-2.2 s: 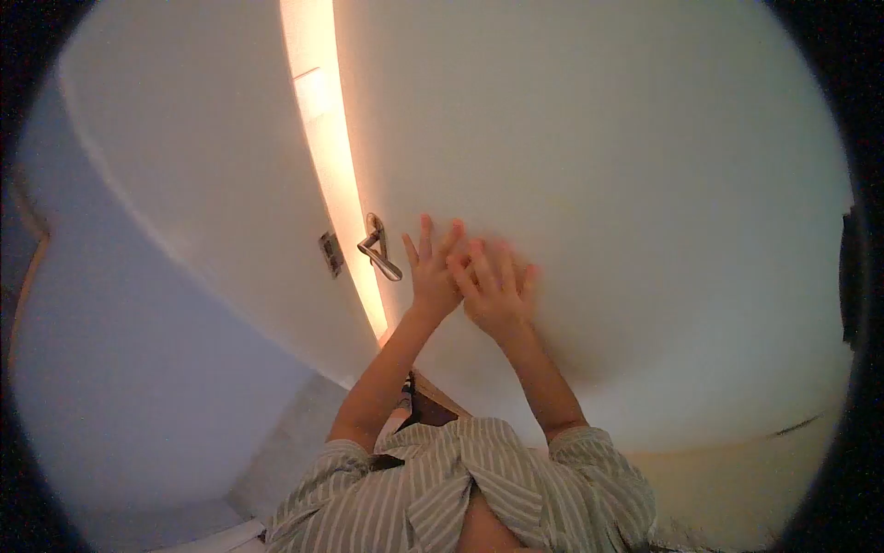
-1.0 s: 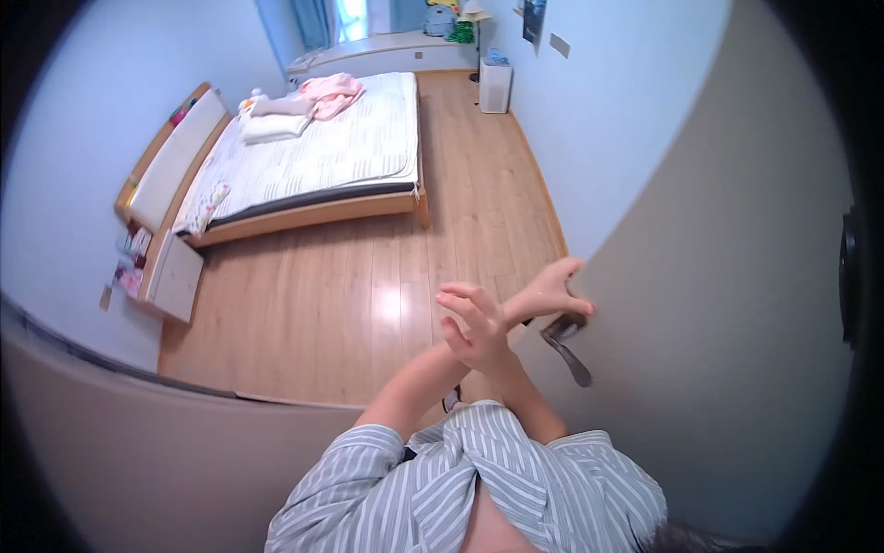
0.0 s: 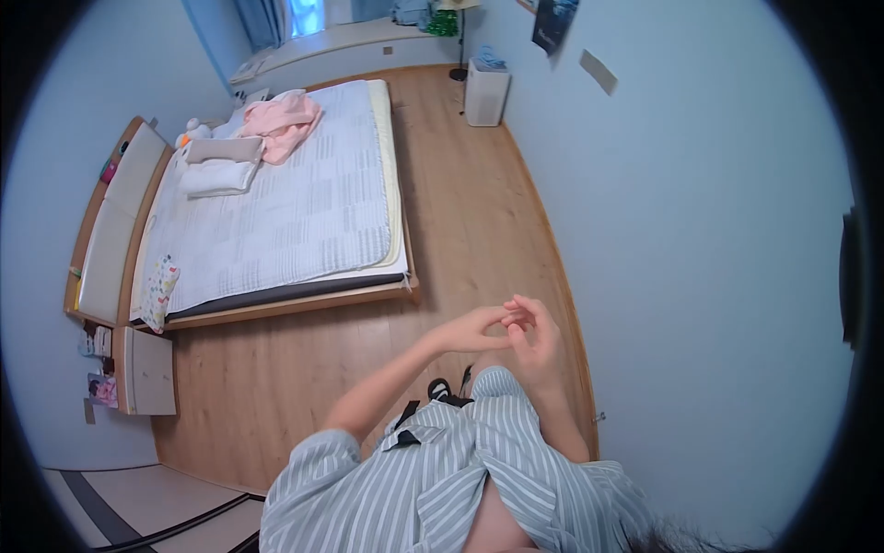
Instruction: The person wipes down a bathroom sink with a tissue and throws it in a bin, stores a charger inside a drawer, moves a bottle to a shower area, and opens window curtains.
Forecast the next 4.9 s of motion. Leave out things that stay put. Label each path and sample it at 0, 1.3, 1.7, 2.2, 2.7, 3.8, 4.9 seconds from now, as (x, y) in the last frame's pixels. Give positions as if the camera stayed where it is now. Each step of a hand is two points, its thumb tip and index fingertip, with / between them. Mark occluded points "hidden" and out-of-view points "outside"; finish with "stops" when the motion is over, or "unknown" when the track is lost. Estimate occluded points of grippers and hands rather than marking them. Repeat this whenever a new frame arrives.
left hand: (512, 343)/(524, 318) (419, 14)/(419, 13) (430, 5)/(423, 1) outside outside (259, 27)/(255, 28) (241, 33)/(245, 35)
right hand: (511, 327)/(514, 299) (434, 14)/(433, 12) (438, 8)/(438, 3) outside outside (264, 26)/(261, 23) (252, 33)/(250, 36)

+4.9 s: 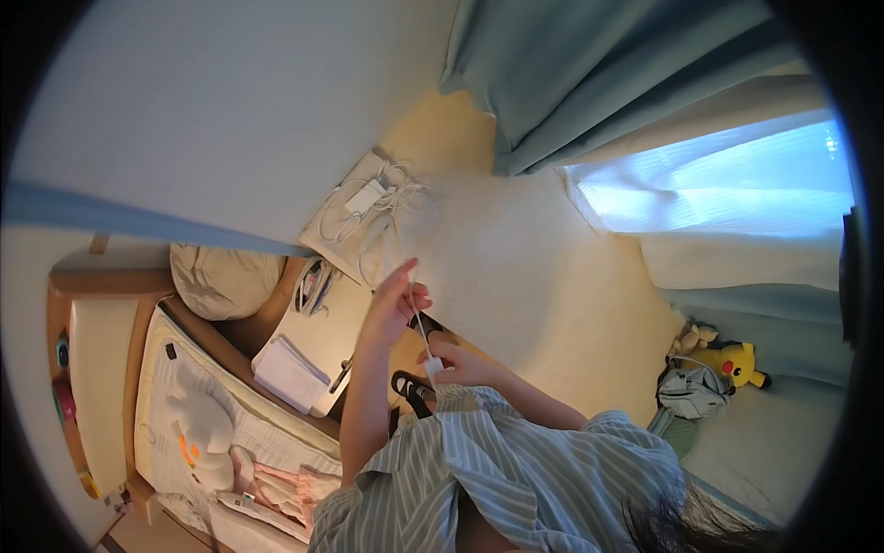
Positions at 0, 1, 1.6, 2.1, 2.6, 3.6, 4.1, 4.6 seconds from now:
white charger with cable: (432, 364) (574, 510) outside outside outside outside outside outside
left hand: (400, 276)/(416, 263) outside outside outside outside outside outside outside
right hand: (435, 379)/(423, 364) (552, 377)/(555, 359) outside outside outside outside outside outside

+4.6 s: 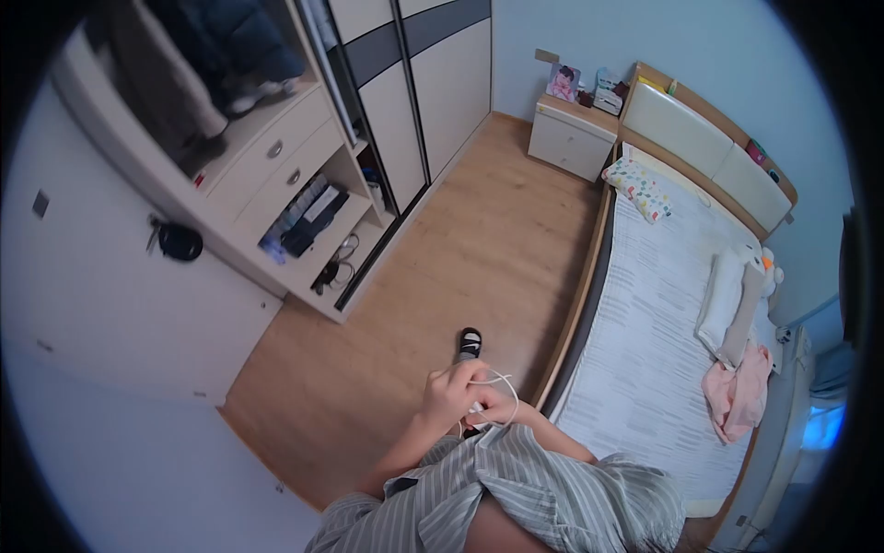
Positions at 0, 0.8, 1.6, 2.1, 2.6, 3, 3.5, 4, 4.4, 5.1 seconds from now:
white charger with cable: (477, 405) (559, 113) (610, 118) (601, 146) (603, 150) (607, 150) (613, 126) (612, 137) (614, 147) (617, 151)
white nightstand drawer: (570, 138) (570, 138) (570, 138) (582, 144) (587, 140) (607, 118) stops
left hand: (480, 375)/(478, 366) (561, 90)/(561, 86) (591, 99)/(591, 103) (585, 141)/(582, 145) (587, 140)/(585, 145) (600, 136)/(600, 133) (615, 127)/(612, 132) (610, 135)/(611, 134) (612, 145)/(614, 143) (617, 152)/(618, 152)
right hand: (466, 423)/(463, 418) (549, 112)/(545, 115) (610, 117)/(612, 120) (599, 145)/(603, 151) (601, 151)/(605, 155) (603, 152)/(606, 155) (611, 125)/(611, 127) (618, 131)/(613, 132) (620, 142)/(621, 148) (617, 148)/(617, 152)

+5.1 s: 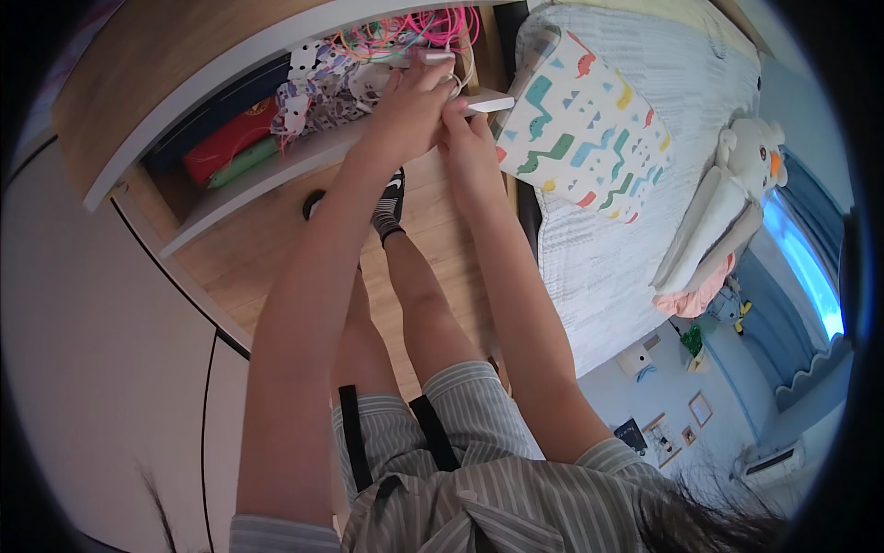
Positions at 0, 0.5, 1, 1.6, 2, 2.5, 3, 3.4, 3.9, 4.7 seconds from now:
white charger with cable: (439, 66) (401, 24) (401, 24) (401, 24) (401, 24) (393, 33) (398, 30) hidden hidden hidden
white nightstand drawer: (318, 138) (304, 145) (281, 92) (263, 72) (275, 72) (294, 93) (288, 81) (289, 81) (281, 68) (276, 64)
left hand: (448, 108)/(451, 87) (397, 119)/(392, 81) (366, 136)/(359, 119) (314, 88)/(305, 67) (289, 65)/(288, 77) (305, 101)/(295, 112) (299, 89)/(291, 95) (301, 89)/(291, 94) (295, 72)/(290, 84) (438, 110)/(421, 106)
right hand: (448, 103)/(447, 102) (451, 97)/(448, 105) (445, 43)/(433, 43) (441, 16)/(425, 19) (422, 27)/(420, 27) (418, 27)/(421, 29) (408, 65)/(423, 33) (356, 75)/(378, 35) (378, 93)/(371, 79) (571, 165)/(544, 157)

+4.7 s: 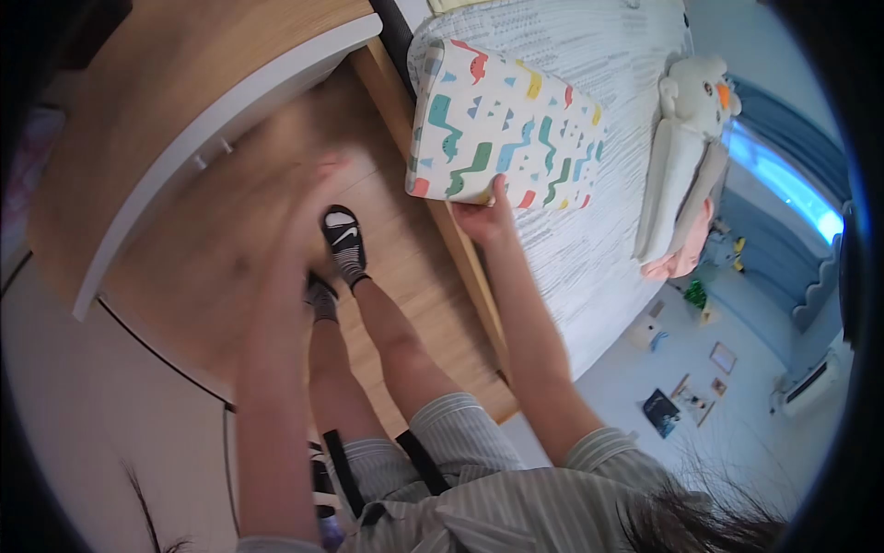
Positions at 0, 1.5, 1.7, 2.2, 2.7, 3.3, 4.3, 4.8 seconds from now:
left hand: (347, 160)/(335, 158) outside outside outside outside outside outside outside
right hand: (493, 171)/(467, 171) outside outside outside outside outside outside outside

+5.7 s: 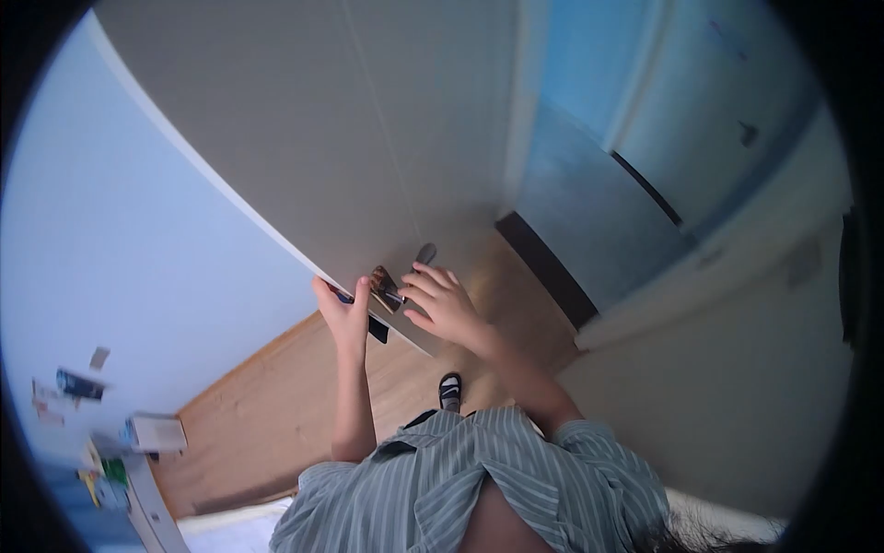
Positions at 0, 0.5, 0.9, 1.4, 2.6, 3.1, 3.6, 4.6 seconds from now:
white bedroom door: (359, 152) (418, 99) (546, 28) outside hidden hidden hidden hidden
left hand: (363, 276)/(333, 265) (383, 233)/(372, 230) (673, 194)/(675, 214) (646, 43)/(643, 37) outside outside outside outside
right hand: (410, 311)/(403, 290) (505, 243)/(493, 217) (657, 129)/(660, 110) (647, 43)/(646, 33) outside outside outside outside

